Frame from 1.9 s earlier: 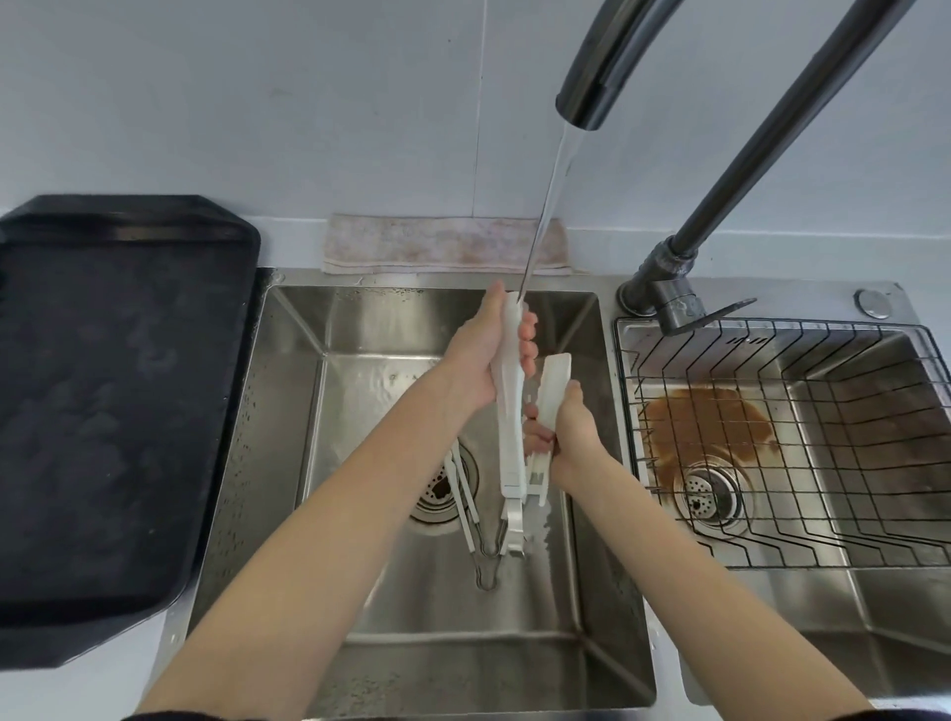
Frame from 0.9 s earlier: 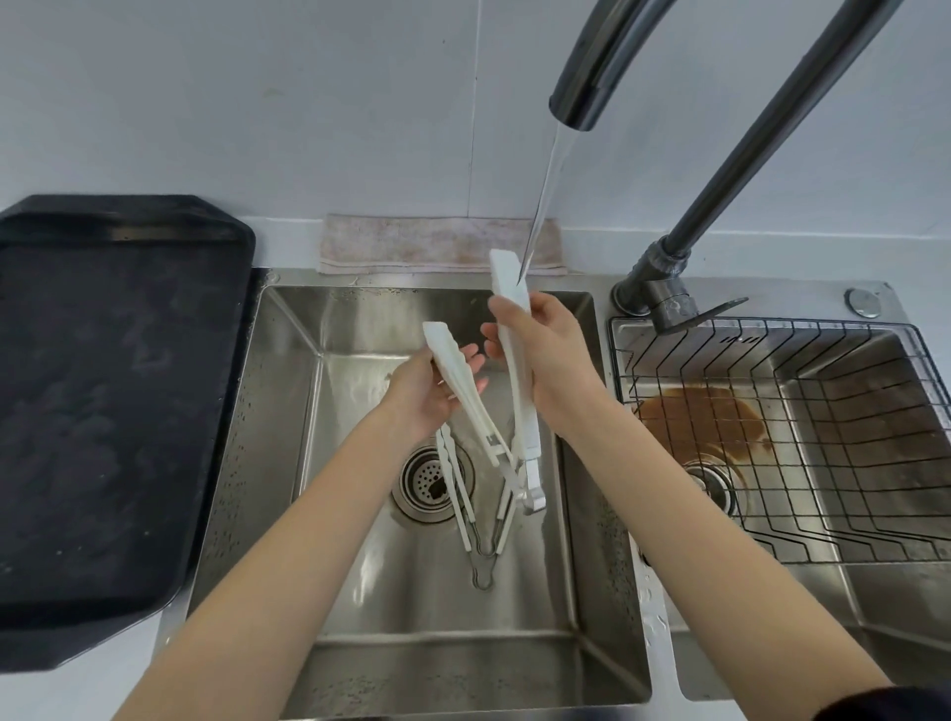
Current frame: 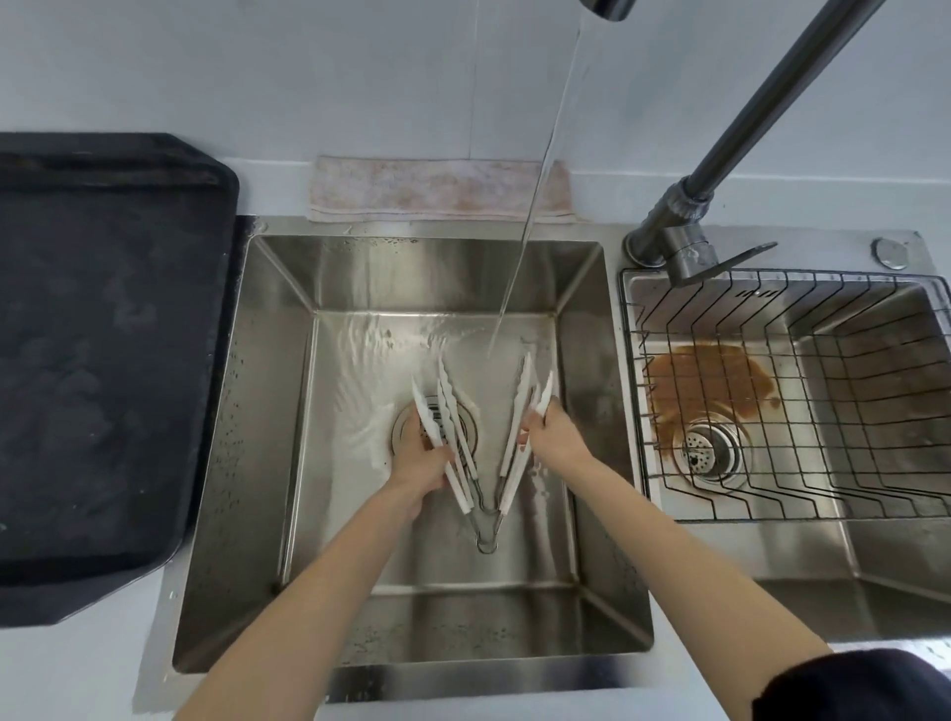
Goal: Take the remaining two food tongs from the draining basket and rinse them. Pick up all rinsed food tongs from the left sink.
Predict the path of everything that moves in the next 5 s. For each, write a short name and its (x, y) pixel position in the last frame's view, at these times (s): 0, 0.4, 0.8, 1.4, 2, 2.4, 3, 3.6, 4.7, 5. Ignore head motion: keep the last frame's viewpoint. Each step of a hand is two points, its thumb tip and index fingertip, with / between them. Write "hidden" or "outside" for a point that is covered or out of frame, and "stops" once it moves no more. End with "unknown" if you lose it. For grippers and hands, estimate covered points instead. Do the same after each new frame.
white food tongs: (484, 464) (488, 486) (486, 486) (485, 483) (482, 416) (482, 352) (479, 365) (503, 385) (512, 365) (511, 380)
two nested white food tongs: (486, 427) (486, 427) (486, 427) (470, 366) (451, 314) (462, 257) (445, 240) (518, 262) (580, 229) (580, 239)
left hand: (453, 449)/(447, 405) (455, 472)/(436, 431) (450, 454)/(437, 423) (474, 445)/(432, 433) (450, 373)/(448, 365) (444, 318)/(450, 312) (460, 341)/(452, 325) (481, 316)/(477, 313) (530, 255)/(516, 216) (486, 278)/(473, 263)
right hand: (529, 408)/(536, 398) (532, 439)/(548, 423) (523, 439)/(538, 427) (499, 448)/(531, 430) (482, 363)/(511, 345) (486, 277)/(507, 254) (465, 241)/(480, 258) (543, 299)/(543, 288) (568, 296)/(562, 280) (554, 267)/(559, 268)

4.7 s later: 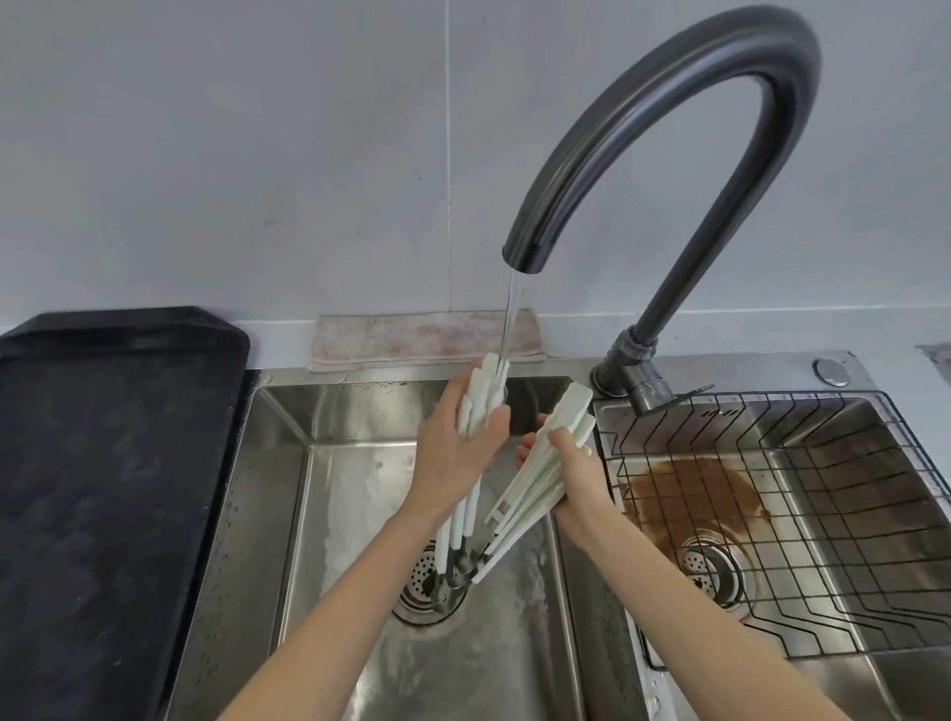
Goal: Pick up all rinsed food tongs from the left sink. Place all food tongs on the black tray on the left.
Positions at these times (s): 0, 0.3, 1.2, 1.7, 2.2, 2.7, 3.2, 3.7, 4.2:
white food tongs: (495, 502) (494, 518) (466, 500) (464, 496) (467, 517) (477, 585) (464, 576) (295, 529) (164, 487)
two nested white food tongs: (499, 464) (493, 470) (465, 446) (460, 447) (459, 462) (474, 533) (462, 524) (291, 474) (150, 435)
left hand: (502, 403)/(488, 371) (466, 421)/(454, 408) (448, 440)/(433, 460) (445, 442)/(428, 456) (448, 451)/(435, 461) (453, 566)/(451, 530) (438, 553)/(433, 513) (258, 498)/(268, 475) (113, 464)/(131, 444)
right hand: (543, 430)/(536, 416) (527, 408)/(530, 410) (686, 386)/(693, 366) (678, 360)/(699, 333) (487, 466)/(496, 449) (504, 534)/(499, 531) (490, 525)/(488, 522) (335, 461)/(329, 464) (192, 422)/(200, 425)

